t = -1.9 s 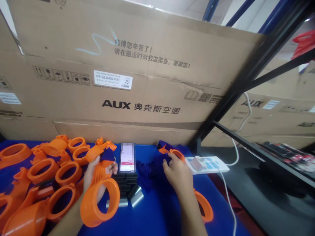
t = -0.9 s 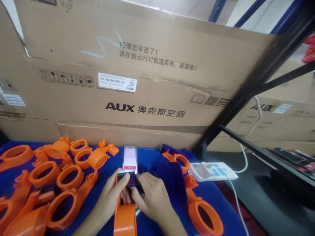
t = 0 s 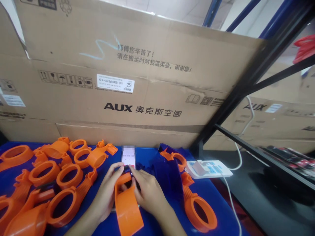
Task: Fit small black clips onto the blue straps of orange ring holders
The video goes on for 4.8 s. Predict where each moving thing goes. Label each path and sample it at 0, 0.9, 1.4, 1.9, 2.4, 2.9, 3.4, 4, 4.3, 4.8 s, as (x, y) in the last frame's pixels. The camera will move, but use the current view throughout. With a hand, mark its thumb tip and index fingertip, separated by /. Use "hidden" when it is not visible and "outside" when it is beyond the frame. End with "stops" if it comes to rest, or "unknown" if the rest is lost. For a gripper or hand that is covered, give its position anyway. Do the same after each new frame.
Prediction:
orange ring holder: (127, 205) (128, 208) (126, 210) (120, 208) (122, 214) (108, 208) (93, 200) (102, 203) (114, 215) (114, 218)
small blue plastic clip: (127, 170) (129, 170) (131, 174) (162, 163) hidden hidden hidden hidden hidden hidden
small black clip: hidden (120, 172) (121, 173) (116, 167) (121, 172) (143, 164) (133, 191) (137, 188) hidden hidden
thin metal blade: hidden hidden hidden hidden hidden hidden hidden hidden (126, 170) (141, 175)
left hand: (124, 166)/(125, 163) (128, 170)/(129, 163) (129, 173)/(130, 164) (121, 168)/(121, 161) (126, 173)/(125, 168) (112, 161)/(115, 157) (98, 157)/(102, 154) (106, 157)/(110, 155) (122, 168)/(125, 163) (124, 174)/(125, 165)
right hand: (133, 179)/(128, 164) (133, 183)/(128, 164) (134, 179)/(128, 168) (159, 162)/(157, 157) (147, 169)/(142, 164) (145, 166)/(143, 160) (138, 191)/(133, 187) (137, 193)/(134, 187) (133, 176)/(129, 169) (137, 172)/(137, 176)

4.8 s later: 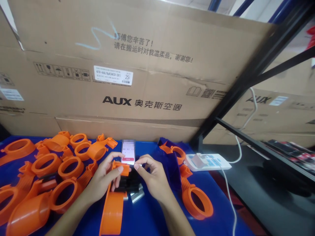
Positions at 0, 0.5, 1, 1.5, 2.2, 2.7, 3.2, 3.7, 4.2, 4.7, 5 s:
orange ring holder: (113, 205) (95, 191) (109, 192) (128, 170) (158, 139) (156, 142) stops
orange ring holder: (175, 153) (175, 153) (175, 153) (175, 153) (175, 153) (175, 153) (180, 150) (185, 146) (122, 201) (104, 208) (100, 207)
thin metal blade: (139, 167) (137, 195) hidden hidden hidden hidden hidden hidden hidden hidden hidden
blue plastic strap: hidden hidden hidden hidden hidden hidden hidden hidden (125, 168) (117, 176) (116, 177)
small blue plastic clip: hidden hidden hidden hidden hidden hidden hidden (173, 129) (121, 155) (120, 162) (119, 163)
small black clip: hidden hidden hidden hidden hidden hidden hidden hidden (114, 155) (112, 161) (111, 161)
left hand: (123, 165)/(124, 157) (98, 150)/(104, 144) (104, 151)/(110, 149) unknown
right hand: (136, 163)/(136, 167) (146, 193)/(142, 199) (130, 206)/(126, 187) (132, 183)/(135, 153) (165, 146)/(161, 137) (167, 142)/(163, 136) unknown

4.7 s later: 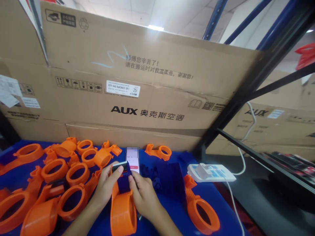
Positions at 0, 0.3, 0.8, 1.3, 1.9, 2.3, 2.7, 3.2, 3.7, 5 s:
orange ring holder: (122, 210) (119, 208) (124, 209) (116, 196) (129, 210) (131, 207) (132, 207) (135, 202) (133, 205) (117, 210)
blue plastic strap: (124, 184) (123, 185) (125, 182) (168, 164) hidden hidden hidden hidden hidden hidden
small blue plastic clip: (127, 170) (126, 170) (127, 168) (110, 158) (129, 172) (133, 177) (133, 176) (129, 168) (130, 169) (142, 179)
small black clip: (119, 168) (118, 168) (118, 167) (119, 169) (121, 171) (125, 173) (125, 174) hidden hidden (125, 176)
left hand: (121, 166)/(123, 167) (121, 165)/(121, 169) (119, 165)/(121, 160) (104, 155)/(114, 155) (126, 168)/(126, 171) (131, 171)/(129, 178) (130, 172)/(128, 181) (128, 165)/(128, 169) (130, 168)/(130, 174) (125, 168)/(127, 180)
right hand: (129, 177)/(125, 182) (130, 177)/(125, 181) (131, 175)/(127, 174) (164, 162)/(164, 156) (142, 175)/(140, 164) (136, 181)/(133, 174) (135, 181)/(131, 175) (135, 180)/(130, 164) (132, 184)/(130, 169) (143, 178)/(133, 178)

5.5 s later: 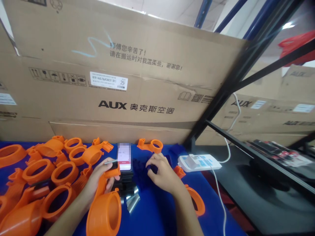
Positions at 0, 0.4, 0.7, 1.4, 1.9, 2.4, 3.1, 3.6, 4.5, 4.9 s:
orange ring holder: (104, 208) (109, 210) (114, 212) (89, 198) (102, 200) (111, 213) (87, 197) (109, 196) (115, 175) (88, 170)
orange ring holder: (23, 216) (23, 216) (23, 216) (23, 216) (23, 216) (23, 216) (23, 216) (23, 216) (5, 221) outside
small black clip: (113, 166) (117, 169) (118, 171) (127, 185) (125, 182) hidden hidden hidden hidden hidden
thin metal blade: hidden hidden hidden hidden hidden (121, 167) (133, 200) hidden hidden hidden
left hand: (113, 161)/(115, 166) (118, 165)/(119, 169) (123, 169)/(123, 171) (91, 152)/(97, 151) (103, 155)/(109, 155) (122, 170)/(124, 168) (88, 153)/(95, 152) (99, 157)/(107, 158) (67, 203)/(71, 187) (28, 205)/(34, 191)
right hand: (151, 168)/(147, 167) (149, 168)/(141, 162) (126, 176)/(121, 167) (128, 186)/(126, 184) (125, 183)/(124, 181) (124, 170)/(123, 173) (139, 196)/(138, 202) (116, 211)/(112, 179) (109, 180)/(115, 158) (76, 177)/(90, 162)

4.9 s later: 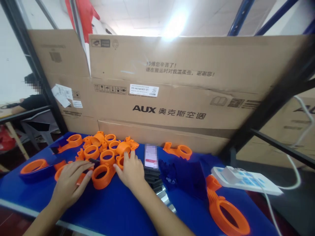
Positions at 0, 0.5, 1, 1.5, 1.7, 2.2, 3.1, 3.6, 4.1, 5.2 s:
orange ring holder: (79, 177) (72, 175) (76, 181) (75, 175) (73, 171) (126, 164) (148, 177) (144, 179) (132, 176) (148, 179)
blue plastic strap: hidden hidden hidden hidden hidden (140, 152) (147, 164) (149, 165) (188, 160) hidden
small blue plastic clip: hidden hidden hidden hidden hidden hidden (149, 152) (148, 153) (136, 149) (153, 159)
small black clip: hidden (86, 164) (86, 170) (88, 168) (96, 159) (139, 141) (144, 148) (142, 149) hidden (147, 153)
left hand: (90, 173)/(93, 165) (75, 178)/(73, 161) (74, 184)/(82, 171) (74, 178)/(79, 170) (69, 172)/(71, 164) (124, 166)/(118, 159) (146, 153)/(146, 147) (141, 152)/(142, 148) (131, 146)/(138, 148) (151, 157)/(148, 157)
right hand: (116, 164)/(125, 154) (127, 161)/(130, 153) (132, 162)/(131, 157) (132, 162)/(130, 159) (136, 160)/(132, 158) (140, 161)/(140, 148) (152, 158)/(151, 167) (153, 156)/(153, 167) (191, 153)/(190, 149) (157, 163)/(155, 150)

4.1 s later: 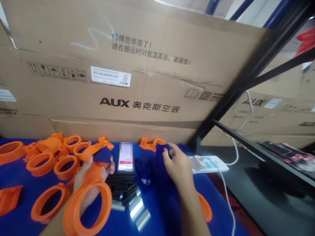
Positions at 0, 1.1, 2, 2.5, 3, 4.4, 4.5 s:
orange ring holder: (89, 203) (115, 199) (117, 200) (115, 199) (120, 202) (115, 203) (116, 205)
small blue plastic clip: (102, 155) (124, 165) (124, 165) (120, 161) (123, 162) (151, 162) hidden
left hand: (95, 153)/(106, 153) (121, 163)/(119, 162) (118, 150)/(120, 150) (115, 155)/(117, 152) (122, 163)/(124, 155) (115, 161)/(118, 157) (117, 162)/(120, 157)
right hand: (165, 149)/(165, 145) (128, 169)/(127, 154) (127, 171)/(124, 159) (127, 172)/(122, 155) (127, 175)/(123, 155) (151, 163)/(145, 158) (146, 160)/(141, 155)

